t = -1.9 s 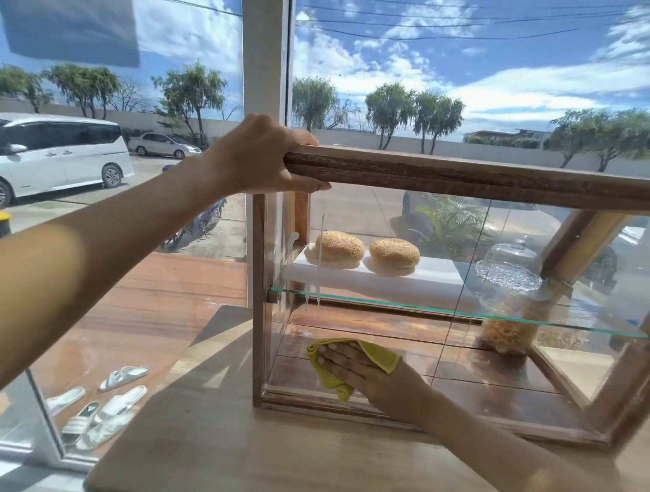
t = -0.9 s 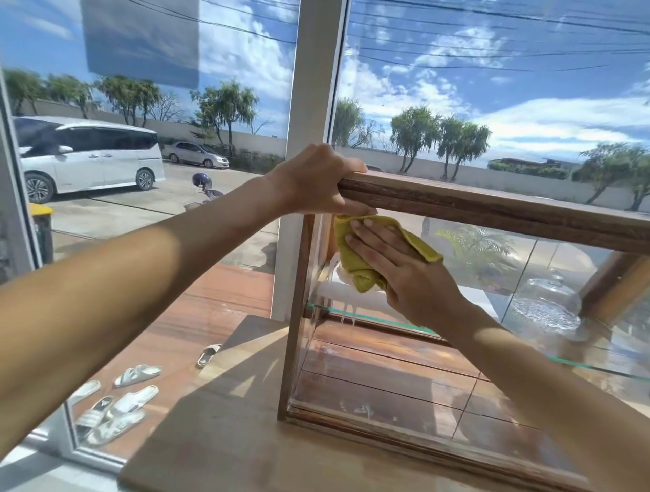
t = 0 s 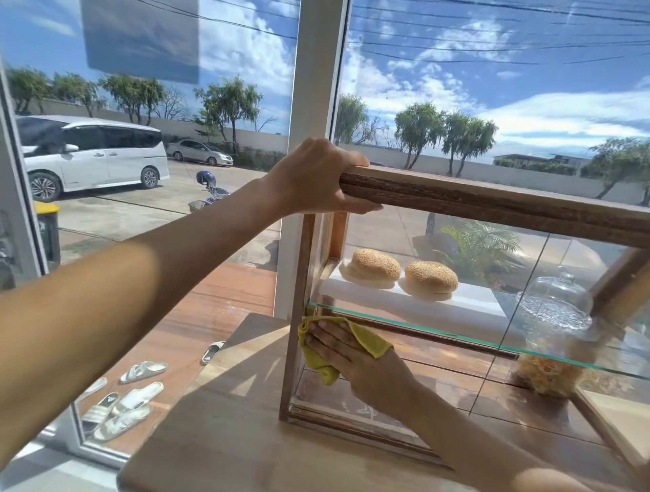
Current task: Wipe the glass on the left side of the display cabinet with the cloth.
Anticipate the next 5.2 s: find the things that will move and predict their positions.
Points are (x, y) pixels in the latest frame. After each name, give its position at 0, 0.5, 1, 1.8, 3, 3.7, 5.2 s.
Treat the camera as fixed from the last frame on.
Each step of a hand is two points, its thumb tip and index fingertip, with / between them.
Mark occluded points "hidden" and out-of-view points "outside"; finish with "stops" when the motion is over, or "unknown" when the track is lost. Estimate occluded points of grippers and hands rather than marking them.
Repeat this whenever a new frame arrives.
yellow cleaning cloth: (336, 345) (324, 406) (366, 329) (354, 417) (388, 441) (490, 253) (492, 291)
left hand: (383, 196)/(366, 171) (384, 198)/(365, 171) (405, 205)/(368, 173) (397, 202)/(364, 174) (402, 201)/(371, 171) stops
right hand: (347, 352)/(314, 331) (336, 445)/(302, 414) (380, 338)/(346, 312) (362, 436)/(334, 413) (401, 457)/(370, 433) (497, 256)/(468, 233) (503, 300)/(472, 266)

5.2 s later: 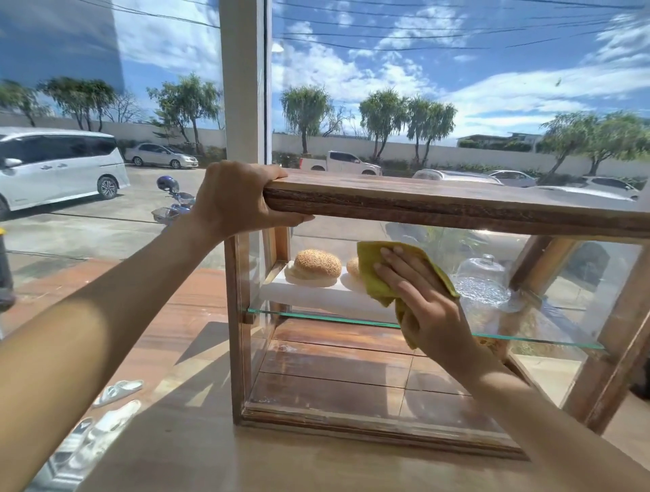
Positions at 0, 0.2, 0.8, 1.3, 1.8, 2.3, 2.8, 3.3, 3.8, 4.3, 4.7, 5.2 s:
yellow cleaning cloth: (402, 281) (396, 261) (324, 359) (329, 414) (365, 445) (279, 421) (234, 440) (271, 400) (270, 416) (273, 427) (283, 401) (272, 421)
left hand: (312, 208)/(289, 175) (310, 207)/(289, 175) (311, 208)/(290, 181) (314, 228)/(293, 176) (310, 223)/(295, 179) stops
right hand: (413, 288)/(383, 260) (405, 262)/(374, 237) (338, 368)/(301, 352) (338, 420)/(313, 403) (353, 444)/(389, 408) (277, 426)/(312, 395) (228, 442)/(253, 387) (267, 411)/(268, 358) (267, 433)/(248, 384) (275, 450)/(247, 402) (278, 426)/(267, 385) (275, 444)/(244, 403)

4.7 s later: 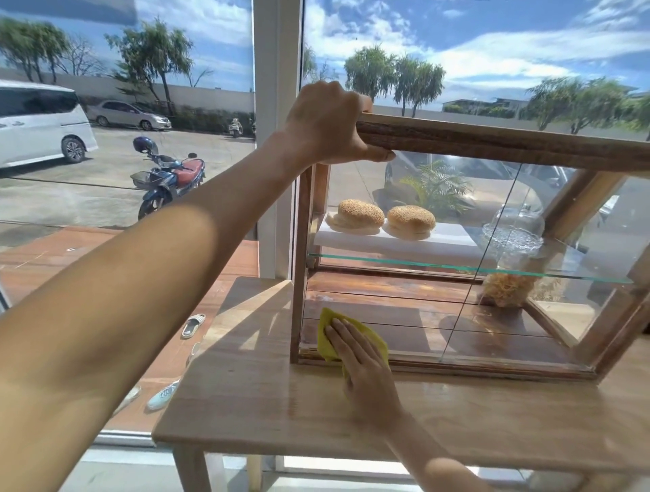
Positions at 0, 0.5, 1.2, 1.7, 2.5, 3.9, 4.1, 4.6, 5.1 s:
yellow cleaning cloth: (347, 340) (331, 360) (411, 370) (436, 371) (372, 384) (335, 352) (338, 349) (420, 235) (408, 205)
left hand: (393, 156)/(358, 117) (394, 156)/(358, 116) (397, 159)/(358, 121) (398, 160)/(360, 123) (395, 156)/(357, 122) (386, 152)/(367, 110) (385, 154)/(367, 112) (373, 144)/(372, 107) (405, 173)/(396, 176)
right hand: (344, 362)/(331, 325) (335, 380)/(303, 344) (417, 384)/(384, 350) (451, 408)/(430, 360) (361, 378)/(367, 336) (330, 370)/(309, 357) (335, 363)/(313, 349) (435, 224)/(437, 216) (408, 203)/(414, 189)

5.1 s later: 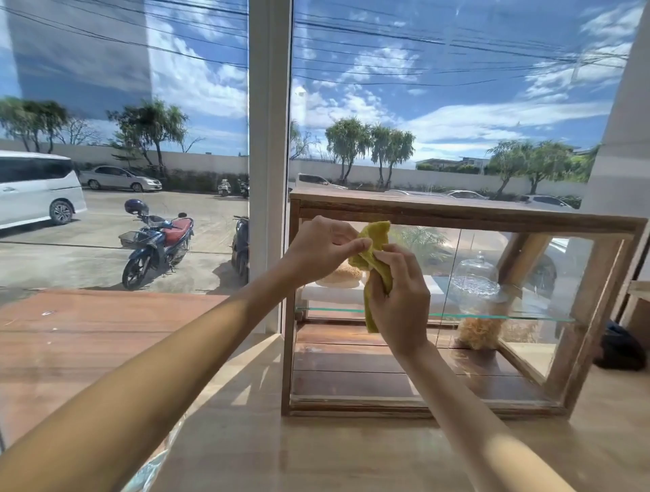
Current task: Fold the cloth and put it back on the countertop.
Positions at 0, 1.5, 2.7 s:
yellow cleaning cloth: (375, 266) (645, 383) outside
left hand: (370, 243)/(364, 243) (612, 354)/(616, 363) (628, 422)/(598, 398)
right hand: (374, 265)/(378, 254) outside (646, 418)/(627, 403)

